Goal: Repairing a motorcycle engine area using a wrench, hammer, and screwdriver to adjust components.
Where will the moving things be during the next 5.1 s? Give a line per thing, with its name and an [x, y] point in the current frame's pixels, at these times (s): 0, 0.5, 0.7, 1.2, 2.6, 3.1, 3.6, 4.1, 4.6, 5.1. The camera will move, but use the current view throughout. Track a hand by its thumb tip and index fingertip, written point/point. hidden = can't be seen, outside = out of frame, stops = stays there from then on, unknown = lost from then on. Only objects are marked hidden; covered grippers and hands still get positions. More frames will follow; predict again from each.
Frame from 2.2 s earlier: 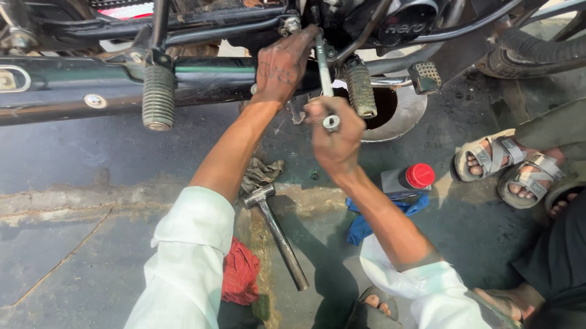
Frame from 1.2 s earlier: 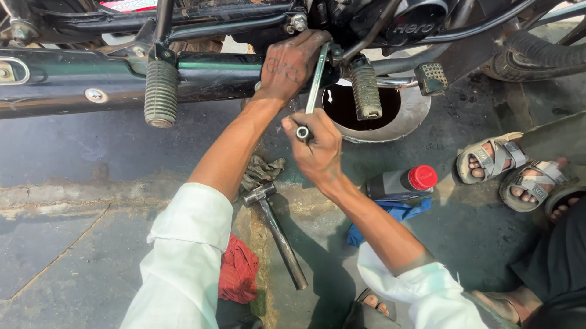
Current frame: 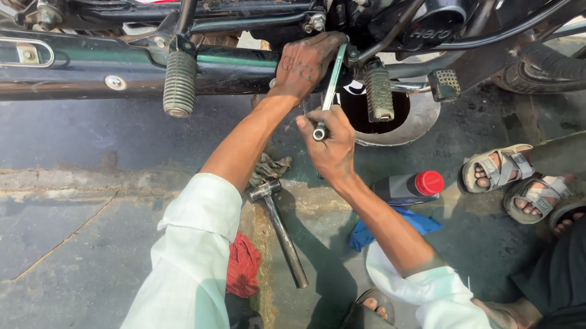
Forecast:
silver ring wrench: [332, 85] [343, 87] [364, 76] [338, 81] [406, 63] [388, 69] [398, 71] [339, 77] [401, 74] [403, 69]
left hand: [336, 47]/[343, 34] [339, 49]/[344, 35] [339, 48]/[346, 33] [337, 46]/[346, 33] [335, 49]/[349, 35] [339, 44]/[350, 30] [345, 49]/[352, 35] [331, 52]/[351, 32] [337, 56]/[357, 37] [343, 51]/[353, 37]
right hand: [313, 114]/[321, 117] [341, 108]/[340, 110] [382, 87]/[365, 92] [321, 110]/[320, 105] [453, 57]/[417, 66] [420, 79]/[391, 82] [406, 71]/[400, 70] [341, 73]/[331, 75] [399, 65]/[379, 74] [393, 58]/[378, 71]

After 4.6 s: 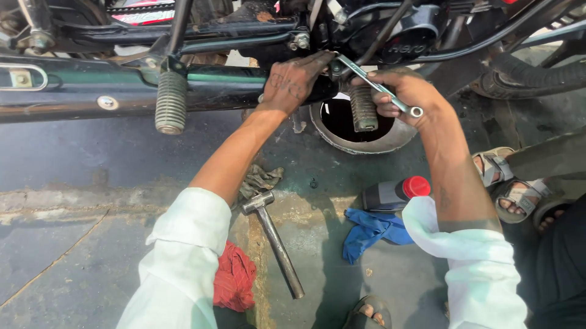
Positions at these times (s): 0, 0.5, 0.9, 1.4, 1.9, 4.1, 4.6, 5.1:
silver ring wrench: [376, 85] [377, 80] [338, 101] [357, 93] [339, 100] [366, 104] [373, 89] [374, 85]
right hand: [373, 77]/[356, 85] [367, 71]/[355, 83] [338, 84]/[325, 87] [353, 76]/[339, 80] [340, 79]/[336, 72] [358, 75]/[351, 82] stops

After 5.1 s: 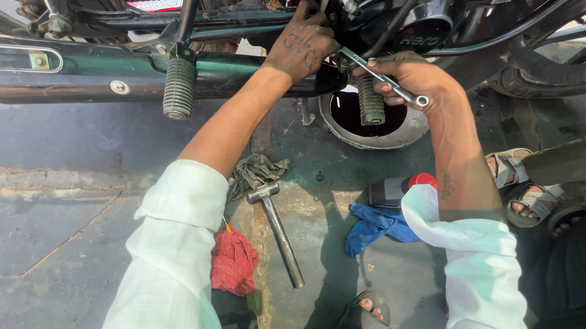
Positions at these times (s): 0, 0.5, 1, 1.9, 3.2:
silver ring wrench: [381, 76] [386, 86] [377, 89] hidden [388, 79]
kick-start lever: [394, 27] [439, 6] outside hidden [404, 24]
left hand: [327, 44]/[331, 52] outside outside outside [336, 46]/[341, 48]
right hand: [369, 63]/[357, 75] [372, 67]/[359, 76] [368, 69]/[359, 74] [332, 82]/[325, 86] [381, 67]/[365, 77]

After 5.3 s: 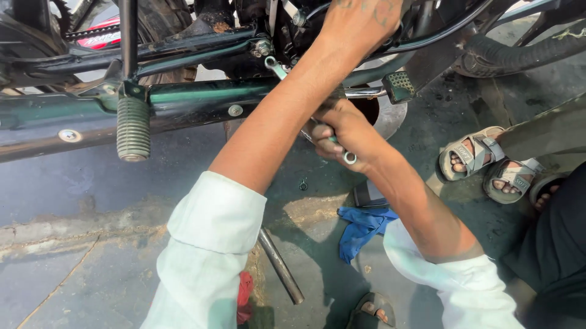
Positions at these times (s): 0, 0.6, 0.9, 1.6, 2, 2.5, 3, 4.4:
silver ring wrench: [311, 114] [333, 287] stops
red rag: [244, 297] [244, 297] [244, 297] [280, 294] [296, 255] [330, 286] [316, 291] [316, 291]
dirty olive-grey rag: [228, 222] [228, 222] [228, 222] [228, 222] [228, 222] [232, 223] [296, 235] [311, 225]
green and yellow screwdriver: [220, 284] [220, 284] [220, 284] [220, 284] [220, 284] [220, 284] [269, 286] [289, 265]
kick-start lever: hidden [338, 78] [317, 112] hidden hidden hidden hidden hidden
right hand: [309, 116]/[303, 119] [328, 250]/[322, 235] [359, 218]/[353, 197] [323, 297]/[315, 278] [318, 242]/[317, 226] [325, 292]/[321, 276] [307, 258]/[310, 222] [310, 235]/[312, 229]

